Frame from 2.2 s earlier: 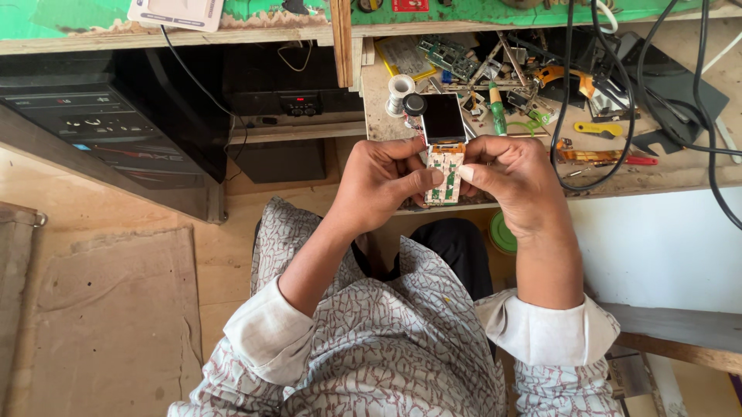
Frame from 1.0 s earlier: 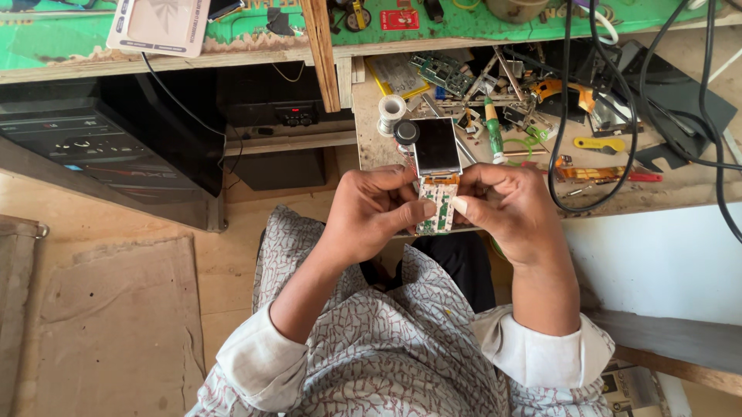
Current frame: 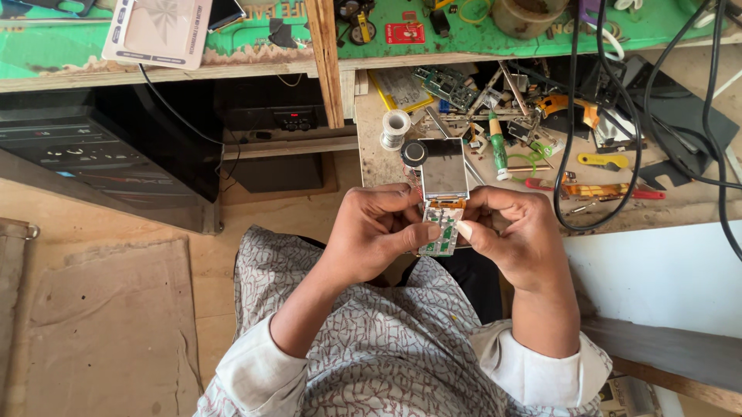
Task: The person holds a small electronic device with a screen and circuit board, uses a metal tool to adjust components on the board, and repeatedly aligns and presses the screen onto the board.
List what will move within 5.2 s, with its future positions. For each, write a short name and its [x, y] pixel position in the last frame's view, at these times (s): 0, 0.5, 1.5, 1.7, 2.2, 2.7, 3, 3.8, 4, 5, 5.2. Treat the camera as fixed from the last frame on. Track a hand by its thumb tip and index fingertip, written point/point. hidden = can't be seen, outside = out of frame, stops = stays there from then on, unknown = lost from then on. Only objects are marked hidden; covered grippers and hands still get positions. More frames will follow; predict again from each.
right hand: [463, 229]/[461, 222] [462, 229]/[461, 222] [488, 189]/[466, 189] [481, 168]/[478, 165] [451, 161]/[434, 145] [445, 170]/[433, 146] [438, 172]/[436, 148] [496, 128]/[446, 116] [534, 118]/[459, 109] [588, 150]/[488, 113] [585, 154]/[488, 117]

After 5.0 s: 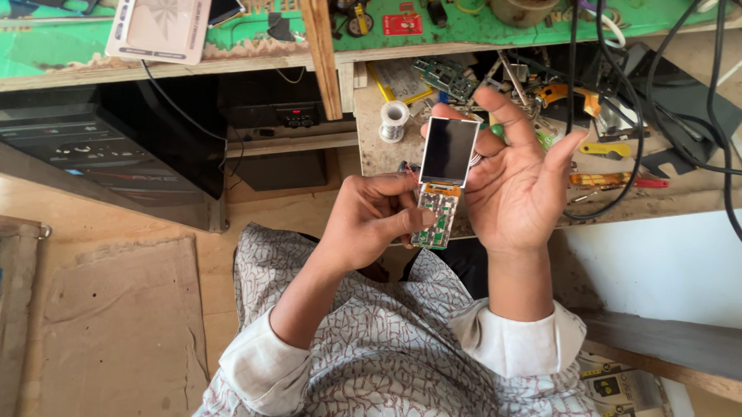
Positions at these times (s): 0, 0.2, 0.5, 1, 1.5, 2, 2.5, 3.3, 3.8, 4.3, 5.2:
right hand: [589, 138]/[488, 103] [587, 142]/[488, 106] [584, 142]/[488, 108] [583, 144]/[484, 115] [582, 142]/[483, 118] [580, 143]/[484, 119] [570, 142]/[481, 120] [532, 132]/[475, 116] [545, 184]/[533, 143] [517, 259]/[523, 214] [465, 219]/[459, 207]

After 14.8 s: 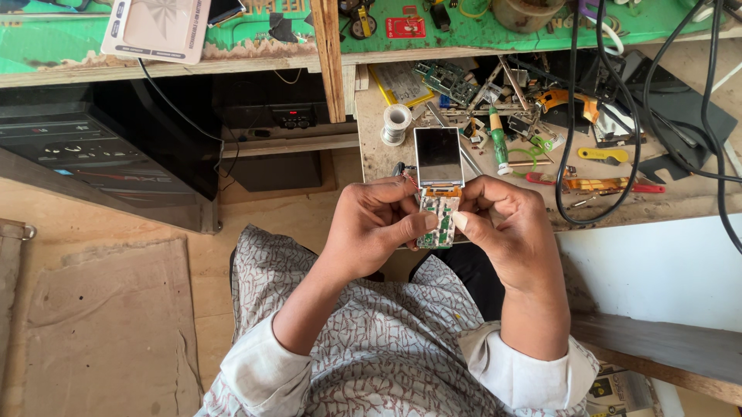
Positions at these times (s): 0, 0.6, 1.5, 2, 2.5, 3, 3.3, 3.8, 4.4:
phone circuit board with screen: [439, 188] [441, 188] [440, 187] [438, 186] [439, 192] [450, 192] [464, 222] [477, 254] [471, 208]
left hand: [433, 219]/[437, 198] [432, 221]/[436, 200] [431, 219]/[435, 202] [431, 220]/[433, 203] [431, 226]/[426, 220] [438, 223]/[439, 200] [434, 228]/[434, 197] [439, 245]/[449, 215] [451, 232]/[456, 194]
right hand: [456, 217]/[454, 208] [457, 217]/[455, 210] [456, 217]/[454, 210] [458, 217]/[454, 209] [506, 162]/[471, 150] [470, 161]/[470, 138] [483, 248]/[507, 226] [480, 290]/[513, 273] [521, 211]/[532, 179]

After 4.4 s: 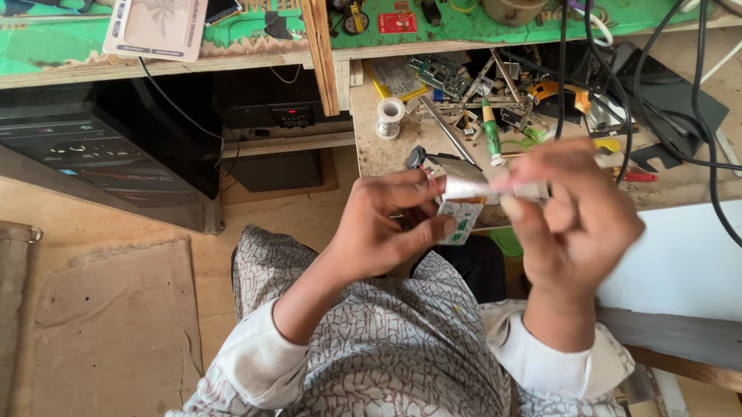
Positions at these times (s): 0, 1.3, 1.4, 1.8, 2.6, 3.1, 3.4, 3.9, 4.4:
phone circuit board with screen: [466, 199] [451, 174] [452, 174] [451, 174] [450, 174] [448, 174] [446, 176] [445, 174] [465, 147]
left hand: [447, 225]/[451, 187] [436, 203]/[448, 182] [436, 203]/[447, 184] [435, 202]/[446, 185] [434, 203]/[445, 184] [435, 205]/[446, 183] [435, 199]/[439, 191] [430, 183]/[443, 172] [429, 177]/[443, 184]
right hand: [514, 200]/[525, 168] [506, 115]/[487, 105] [506, 115]/[488, 104] [508, 114]/[489, 103] [508, 116]/[490, 105] [500, 116]/[485, 105] [492, 124]/[495, 110] [456, 194]/[452, 186] [480, 147]/[486, 145]

